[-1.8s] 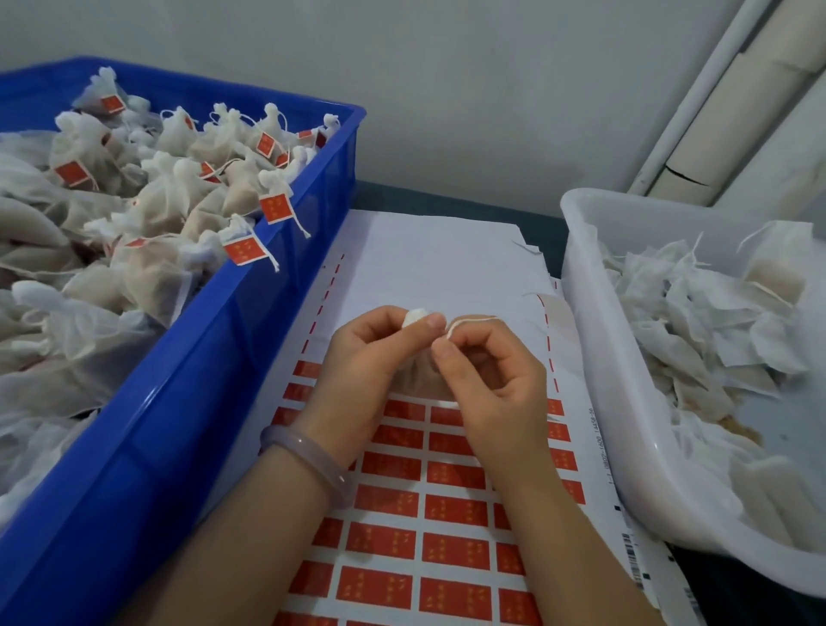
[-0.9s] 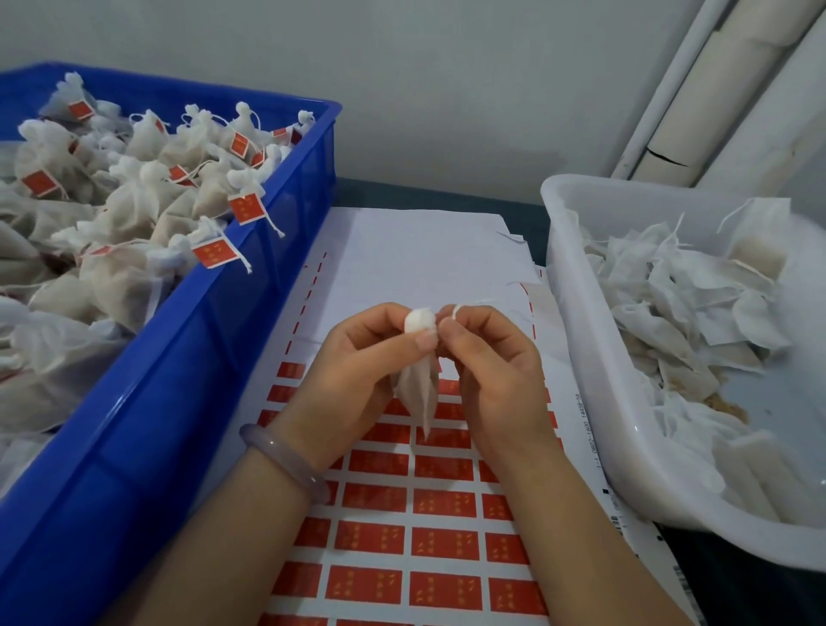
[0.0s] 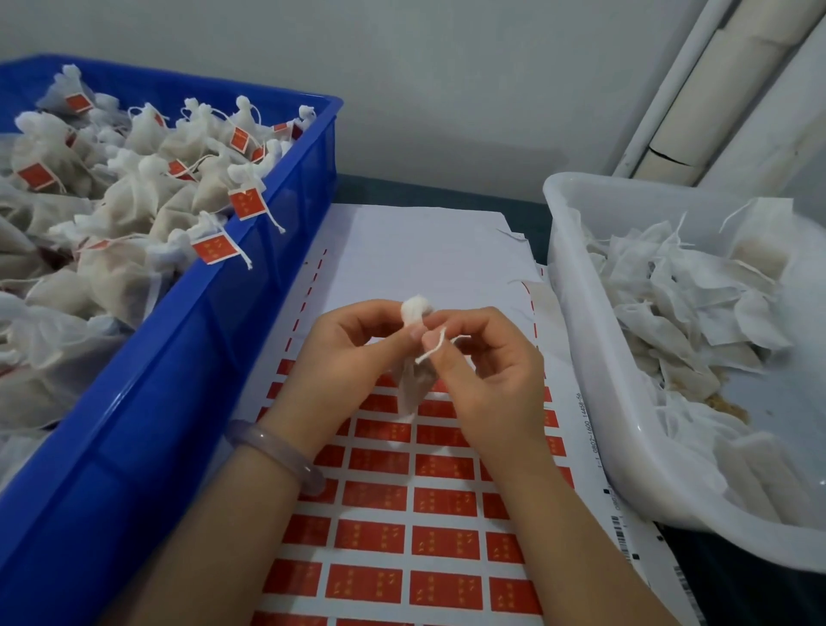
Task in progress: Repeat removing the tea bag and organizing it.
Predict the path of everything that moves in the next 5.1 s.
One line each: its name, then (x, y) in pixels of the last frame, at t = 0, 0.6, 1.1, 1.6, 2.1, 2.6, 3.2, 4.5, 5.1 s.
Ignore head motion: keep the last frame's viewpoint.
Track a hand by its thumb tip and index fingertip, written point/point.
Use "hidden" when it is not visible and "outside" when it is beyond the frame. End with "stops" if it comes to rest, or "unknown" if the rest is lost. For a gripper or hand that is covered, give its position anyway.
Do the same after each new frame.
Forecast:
white drawstring tea bag: (414, 368) (425, 387) (416, 377) (423, 369) (421, 366) (417, 378) (431, 383) (438, 386) (428, 366)
left hand: (430, 326)/(441, 314) (440, 348)/(441, 336) (440, 341)/(437, 342) (420, 321)/(438, 331) (407, 318)/(445, 326) (425, 326)/(450, 313) (437, 332)/(454, 338) (416, 341)/(422, 348) (405, 313)/(413, 322)
right hand: (424, 331)/(425, 332) (439, 324)/(429, 334) (427, 334)/(412, 332) (441, 323)/(421, 320) (419, 336)/(415, 314) (424, 330)/(424, 322) (435, 337)/(473, 331) (447, 309)/(433, 325) (468, 303)/(461, 317)

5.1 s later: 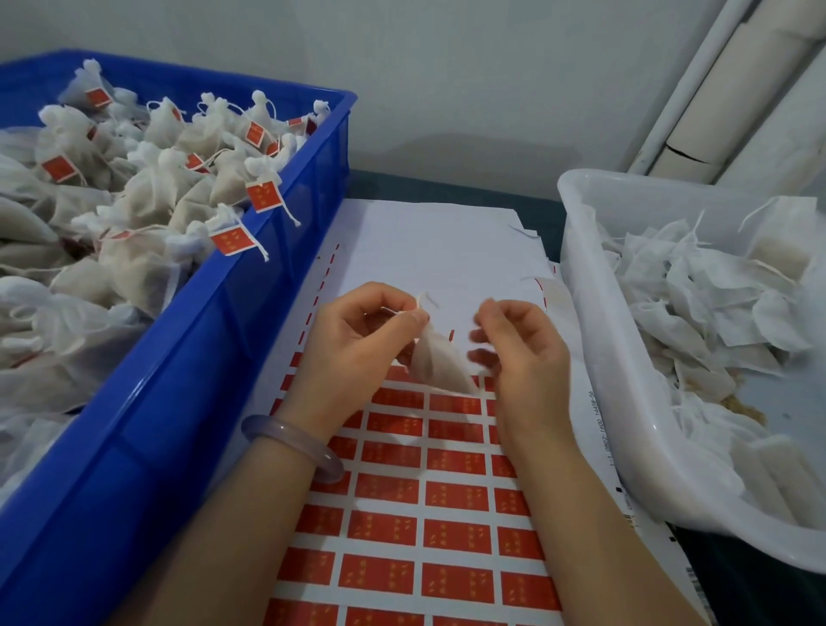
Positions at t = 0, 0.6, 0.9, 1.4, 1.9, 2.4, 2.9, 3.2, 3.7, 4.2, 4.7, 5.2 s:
white drawstring tea bag: (440, 360) (439, 368) (432, 370) (436, 366) (421, 355) (429, 363) (427, 365) (439, 368) (454, 384) (456, 396) (451, 404) (447, 408)
left hand: (418, 307)/(426, 316) (432, 320)/(441, 324) (430, 319)/(435, 319) (440, 319)/(448, 314) (425, 337)/(443, 357) (420, 326)/(441, 341) (420, 319)/(443, 333) (424, 322)/(440, 331) (443, 353)/(455, 353) (477, 401)/(468, 379) (465, 403)/(457, 383) (425, 399)/(425, 393)
right hand: (482, 299)/(474, 313) (436, 332)/(431, 314) (435, 330)/(439, 332) (441, 325)/(441, 324) (428, 329)/(429, 327) (430, 330)/(428, 322) (424, 329)/(430, 310) (448, 325)/(445, 322) (461, 316)/(452, 327) (447, 329)/(452, 348) (443, 330)/(445, 351) (427, 344)/(430, 370)

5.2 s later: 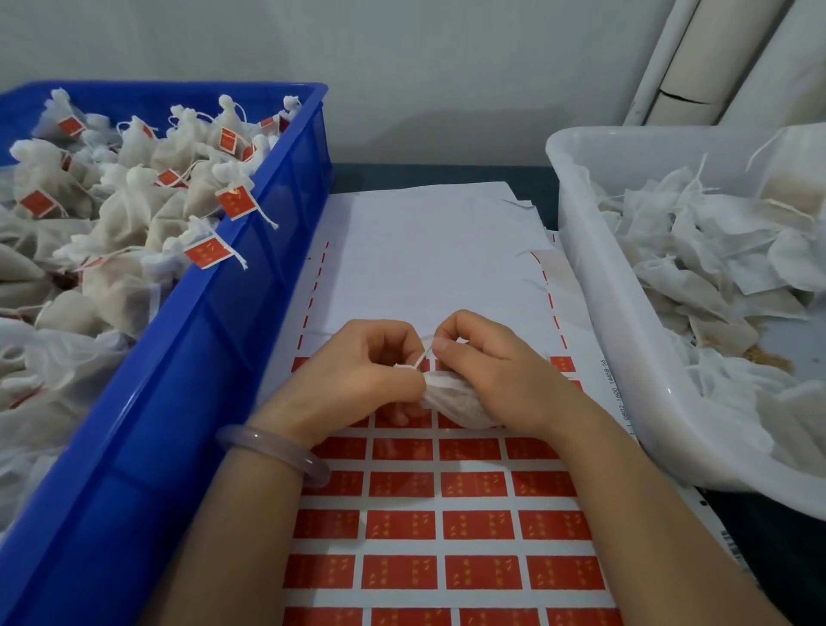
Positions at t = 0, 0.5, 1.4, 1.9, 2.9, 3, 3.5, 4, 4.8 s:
white drawstring tea bag: (452, 396) (448, 393) (450, 386) (425, 386) (363, 381) (366, 382) (382, 390) (400, 398) (413, 403)
sheet of red labels: (438, 410) (438, 410) (438, 410) (438, 410) (438, 410) (431, 391) (432, 336) stops
left hand: (428, 389)/(427, 383) (423, 389)/(431, 382) (452, 345)/(445, 355) (440, 330)/(453, 357) (374, 316)/(367, 332) (406, 326)/(412, 362) (465, 340)/(462, 372) (372, 321)/(382, 350) (399, 318)/(425, 352)
right hand: (424, 332)/(430, 359) (430, 329)/(433, 353) (442, 318)/(442, 337) (477, 284)/(482, 300) (501, 296)/(483, 287) (481, 317)/(473, 313) (469, 312)/(465, 283) (316, 306)/(326, 265) (314, 330)/(318, 318)

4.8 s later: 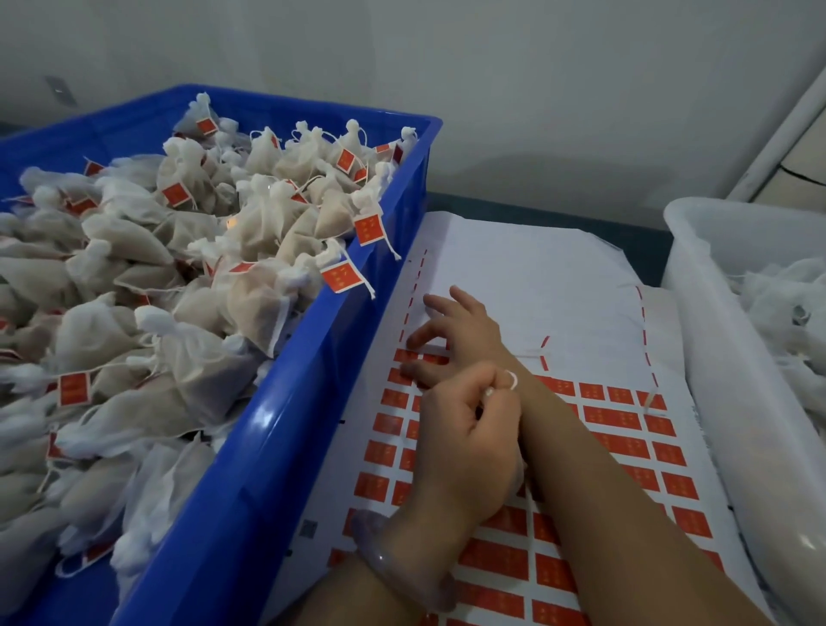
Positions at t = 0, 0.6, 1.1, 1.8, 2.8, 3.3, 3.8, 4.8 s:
white drawstring tea bag: (518, 471) (517, 416) (521, 419) (539, 429) (570, 477) (570, 475) (571, 474) (564, 465)
left hand: (512, 375)/(540, 420) (540, 400)/(536, 446) (549, 406)/(549, 449) (563, 419)/(567, 461) (601, 477)/(598, 507) (603, 474)/(598, 505) (601, 472)/(591, 502) (600, 464)/(591, 500)
right hand: (397, 358)/(401, 345) (410, 338)/(417, 333) (430, 312)/(432, 286) (472, 317)/(470, 310) (490, 290)/(491, 271) (497, 302)/(495, 283) (490, 307)/(491, 292) (515, 286)/(515, 301)

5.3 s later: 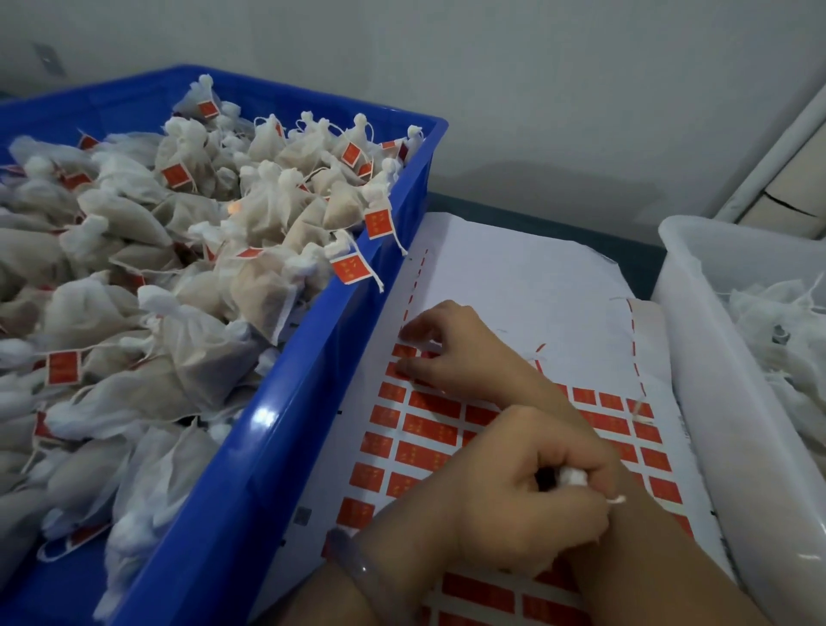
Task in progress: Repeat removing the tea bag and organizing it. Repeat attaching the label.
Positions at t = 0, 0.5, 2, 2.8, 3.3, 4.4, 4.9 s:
white drawstring tea bag: (570, 480) (571, 487) (503, 404) (468, 387) (466, 414) (518, 425) (548, 448)
red sticker label: hidden hidden (588, 408) (540, 369) (587, 366) (531, 460) (587, 401)
left hand: (595, 485)/(612, 524) (602, 496)/(615, 529) (578, 405)/(595, 394) (545, 335)/(552, 341) (523, 351)/(532, 343) (503, 335)/(478, 303) (545, 376)/(565, 367)
right hand: (393, 351)/(395, 326) (396, 351)/(399, 320) (595, 416)/(661, 362) (593, 420)/(647, 366) (566, 359)/(571, 365) (523, 459)/(539, 454) (587, 406)/(585, 403)

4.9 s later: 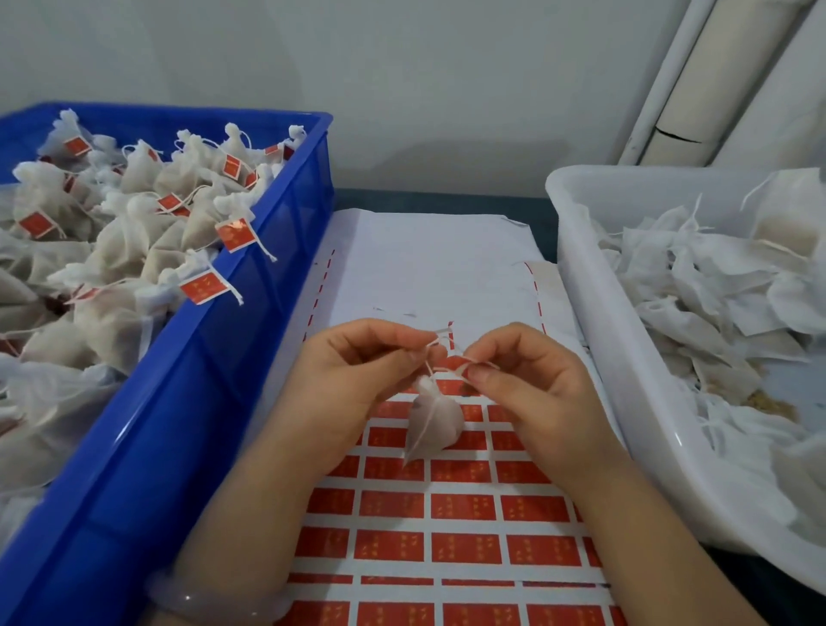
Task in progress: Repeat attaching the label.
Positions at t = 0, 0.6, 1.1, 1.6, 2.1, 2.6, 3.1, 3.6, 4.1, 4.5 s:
white drawstring tea bag: (432, 419) (438, 447) (415, 437) (424, 445) (427, 450) (430, 453) (430, 448) (429, 444) (431, 439) (432, 436)
red sticker label: (465, 365) (424, 420) (448, 393) (451, 361) (451, 358) (453, 357) (457, 347) (460, 343) (457, 336) (469, 333)
left hand: (419, 351)/(438, 338) (409, 324)/(394, 302) (409, 338)/(426, 314) (453, 361)/(463, 322) (459, 362)/(467, 318) (460, 365)/(462, 310) (472, 356)/(432, 283) (462, 349)/(422, 284) (459, 337)/(424, 303) (477, 336)/(470, 312)
right hand: (467, 370)/(461, 368) (426, 408)/(423, 403) (458, 377)/(437, 372) (474, 366)/(472, 341) (463, 357)/(490, 338) (455, 350)/(498, 339) (459, 343)/(478, 330) (456, 344)/(456, 344) (477, 354)/(466, 318) (482, 347)/(456, 327)

